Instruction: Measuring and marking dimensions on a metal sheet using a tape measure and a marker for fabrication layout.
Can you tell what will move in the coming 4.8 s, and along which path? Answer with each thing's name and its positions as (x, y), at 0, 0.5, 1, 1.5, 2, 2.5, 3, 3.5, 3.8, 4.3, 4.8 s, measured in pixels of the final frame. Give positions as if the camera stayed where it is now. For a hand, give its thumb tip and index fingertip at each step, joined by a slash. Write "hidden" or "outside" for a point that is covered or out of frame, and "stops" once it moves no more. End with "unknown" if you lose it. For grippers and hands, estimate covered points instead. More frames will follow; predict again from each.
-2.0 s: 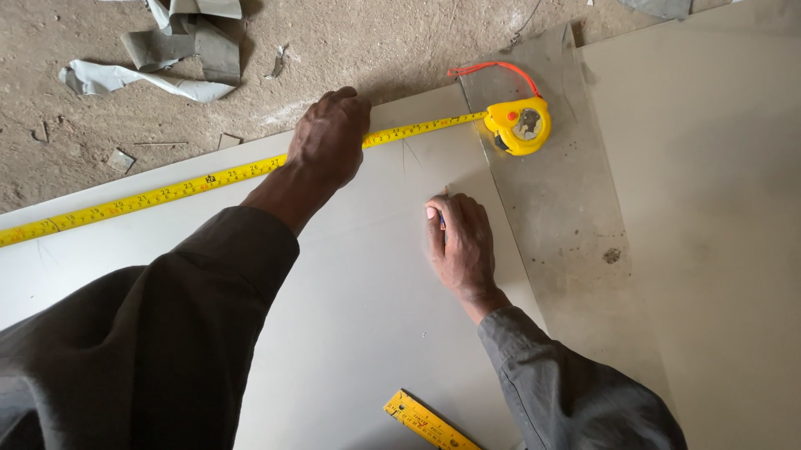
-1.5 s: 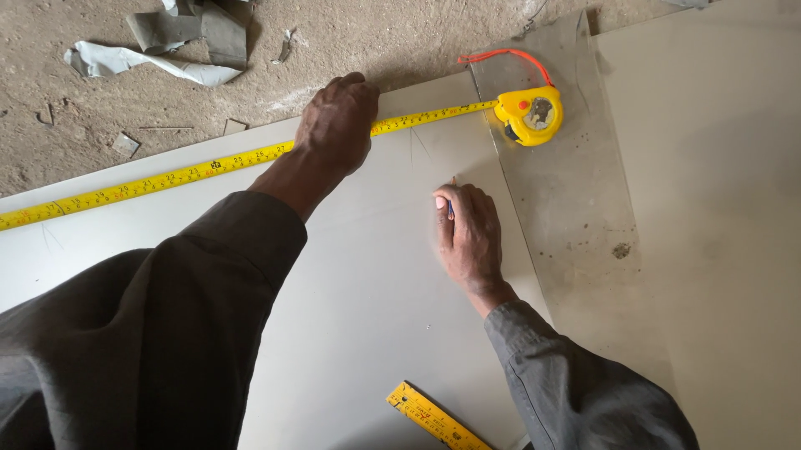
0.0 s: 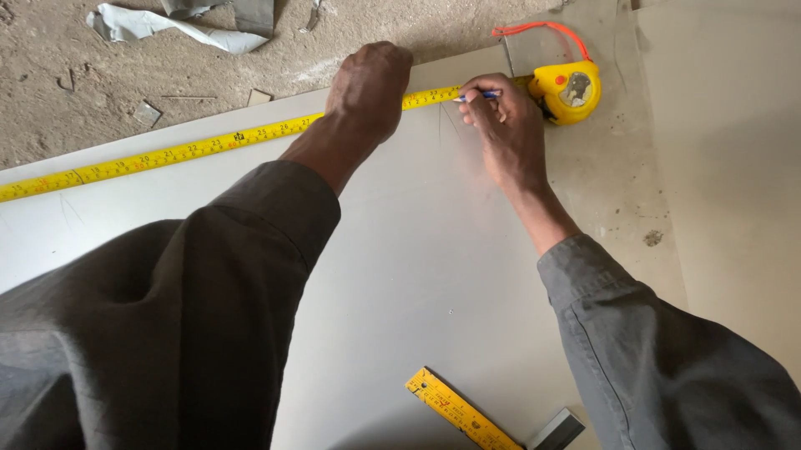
short blue pencil: (479, 96) (477, 97) (481, 96) (480, 93) (468, 101) (484, 93) (481, 93) (495, 116) (496, 94) stops
right hand: (472, 91)/(464, 94) (468, 91)/(460, 95) (475, 86)/(469, 94) (476, 87)/(469, 93) (467, 119)/(463, 137) (472, 89)/(464, 92) (470, 89)/(461, 93) (481, 116)/(469, 125) (490, 93)/(477, 94) stops

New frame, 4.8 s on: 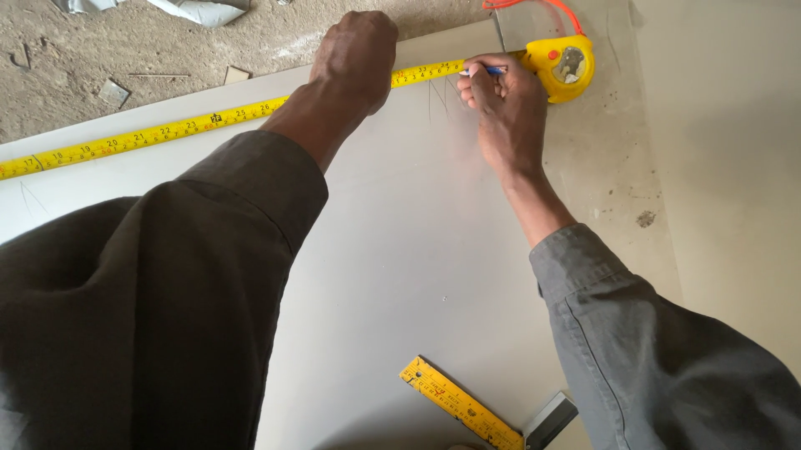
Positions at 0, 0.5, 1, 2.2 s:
yellow tape measure: (561, 67) (556, 70) (563, 66) (536, 89)
short blue pencil: (488, 70) (466, 92) (492, 69) (591, 60)
left hand: (355, 74)/(379, 67) (355, 74)/(377, 70) (350, 67)/(375, 68) (353, 104)/(370, 108)
right hand: (477, 67)/(466, 68) (472, 120)/(458, 141) (479, 66)/(467, 67) (511, 102)/(575, 59)

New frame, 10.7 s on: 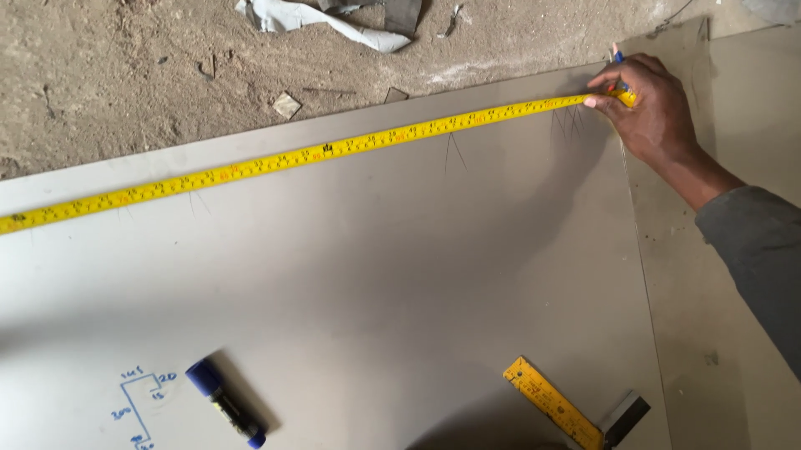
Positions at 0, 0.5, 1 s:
yellow tape measure: (622, 99) (620, 357) (684, 413)
short blue pencil: (619, 61) (538, 316) (603, 343)
right hand: (585, 101)/(593, 88) (560, 336)/(554, 342) (630, 369)/(607, 380)

